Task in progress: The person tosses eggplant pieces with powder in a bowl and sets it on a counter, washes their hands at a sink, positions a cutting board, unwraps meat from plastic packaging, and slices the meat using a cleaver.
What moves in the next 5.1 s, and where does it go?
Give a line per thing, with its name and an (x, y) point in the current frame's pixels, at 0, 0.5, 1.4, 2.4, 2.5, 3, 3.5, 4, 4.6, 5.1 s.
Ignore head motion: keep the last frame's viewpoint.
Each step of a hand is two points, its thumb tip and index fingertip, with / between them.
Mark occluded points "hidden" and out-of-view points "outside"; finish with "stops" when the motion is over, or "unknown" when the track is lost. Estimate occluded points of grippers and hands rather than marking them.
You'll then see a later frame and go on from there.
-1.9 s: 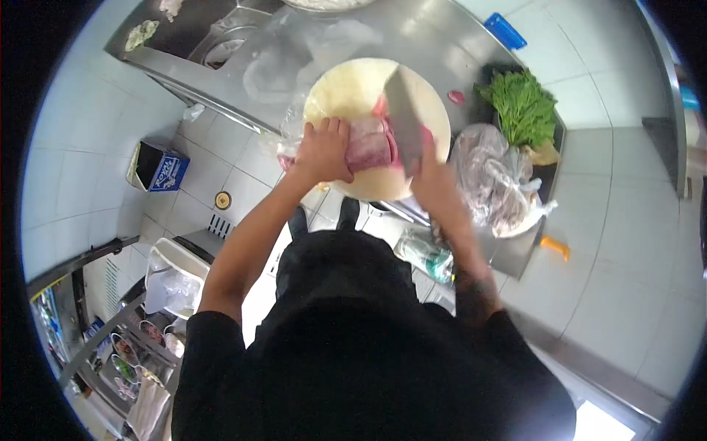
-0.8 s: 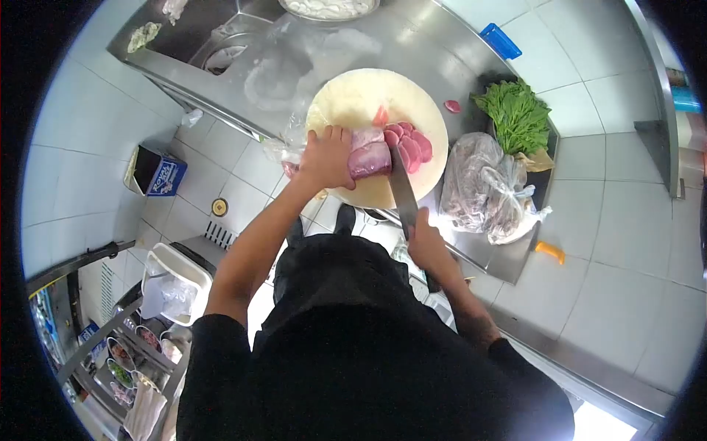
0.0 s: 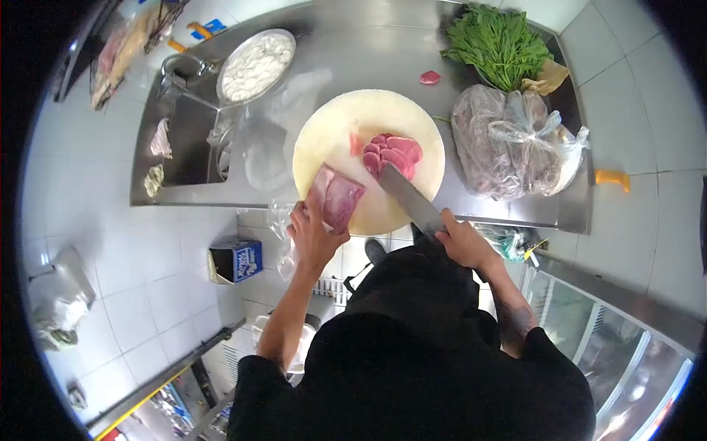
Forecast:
steel cleaver: (412, 202) (441, 149) (513, 129) (451, 136) (434, 138) (457, 165) (433, 130) (364, 12) (362, 146) (375, 152)
plastic-wrapped block of raw meat: (329, 202) (331, 166) (363, 41) (395, 55) stops
pile of sliced raw meat: (393, 154) (393, 154) (393, 154) (393, 154) (393, 154) (399, 164) (390, 178) (374, 178) (369, 183) (371, 183)
single small slice of meat: (430, 77) (430, 77) (430, 77) (378, 104) (372, 145) hidden hidden hidden hidden hidden
left hand: (345, 230)/(313, 187) (349, 190)/(314, 143) (373, 58)/(362, 18) (387, 95)/(386, 95) (382, 139)/(381, 137) (409, 155)/(400, 137) (392, 163)/(387, 142) (371, 202)/(363, 186) (371, 204)/(364, 185) (375, 207)/(368, 189)
right hand: (440, 231)/(445, 215) (470, 183)/(473, 173) (526, 165)/(528, 163) (476, 169)/(479, 163) (464, 172)/(464, 161) (465, 201)/(473, 192) (450, 172)/(456, 162) (380, 94)/(405, 84) (396, 169)/(398, 156) (403, 182)/(406, 153)

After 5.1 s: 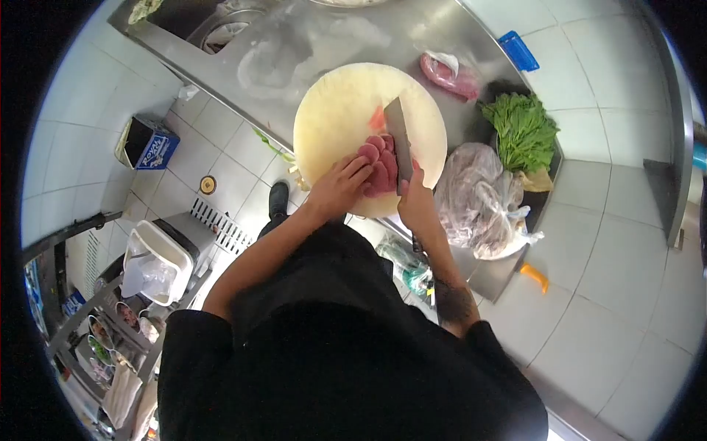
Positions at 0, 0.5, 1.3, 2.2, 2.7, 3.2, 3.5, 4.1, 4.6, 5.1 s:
steel cleaver: (399, 141) (408, 184) (466, 142) (443, 138) (461, 135) (396, 176) (484, 134) (523, 142) (520, 141) (487, 151)
right hand: (405, 183)/(423, 161) (414, 223)/(421, 220) (466, 204)/(476, 198) (441, 195)/(451, 189) (461, 193)/(472, 189) (397, 223)/(406, 215) (463, 213)/(461, 221) (464, 217)/(456, 226) (444, 213)/(452, 214) (430, 216)/(436, 219)

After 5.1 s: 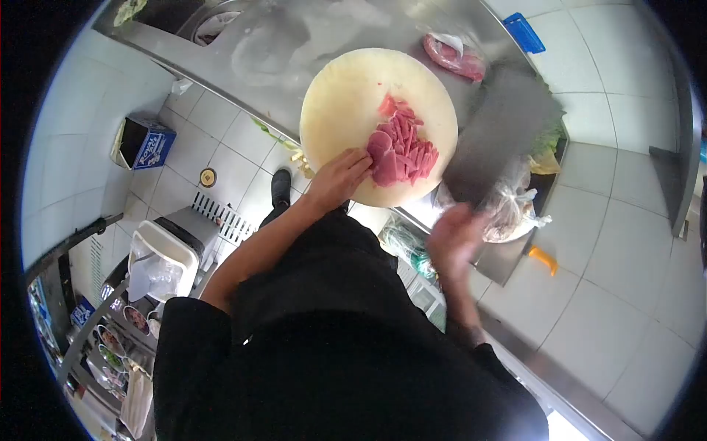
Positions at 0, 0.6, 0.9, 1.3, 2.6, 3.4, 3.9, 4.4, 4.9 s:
steel cleaver: (500, 138) (404, 155) (516, 115) (471, 123) (408, 137) (491, 122) (463, 125) (428, 139) (413, 145)
right hand: (444, 205)/(450, 207) (414, 200)/(422, 198) (474, 190)/(479, 190) (477, 184)/(485, 183) (415, 179)/(423, 171) (444, 187)/(458, 181) (440, 188)/(455, 177) (419, 193)/(432, 189) (408, 199)/(417, 190)

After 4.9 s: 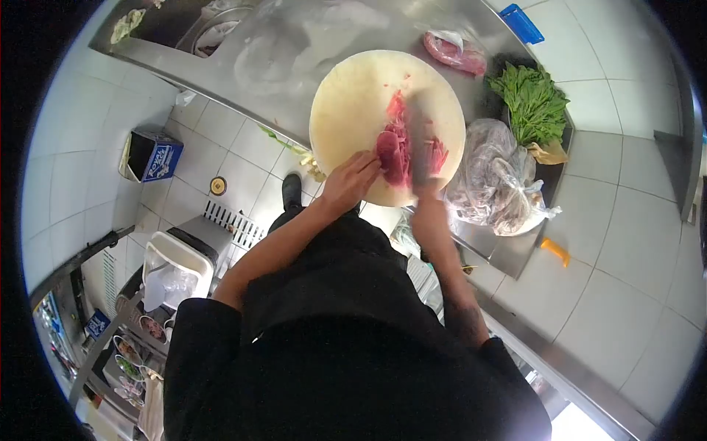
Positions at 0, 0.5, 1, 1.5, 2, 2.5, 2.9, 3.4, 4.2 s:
steel cleaver: (420, 143) (401, 153) (402, 148) (408, 153) (402, 149) (409, 160) (415, 157) (413, 157) (480, 126)
pile of sliced raw meat: (402, 147) (414, 146) (415, 144) (416, 145) (416, 144) (418, 143) (407, 147) stops
right hand: (418, 197)/(426, 187) (408, 204)/(423, 186) (408, 193)/(418, 185) (415, 197)/(424, 190) (410, 193)/(419, 183) (417, 203)/(426, 192) (430, 194)/(440, 185) (417, 199)/(425, 190) (461, 197)/(474, 190)

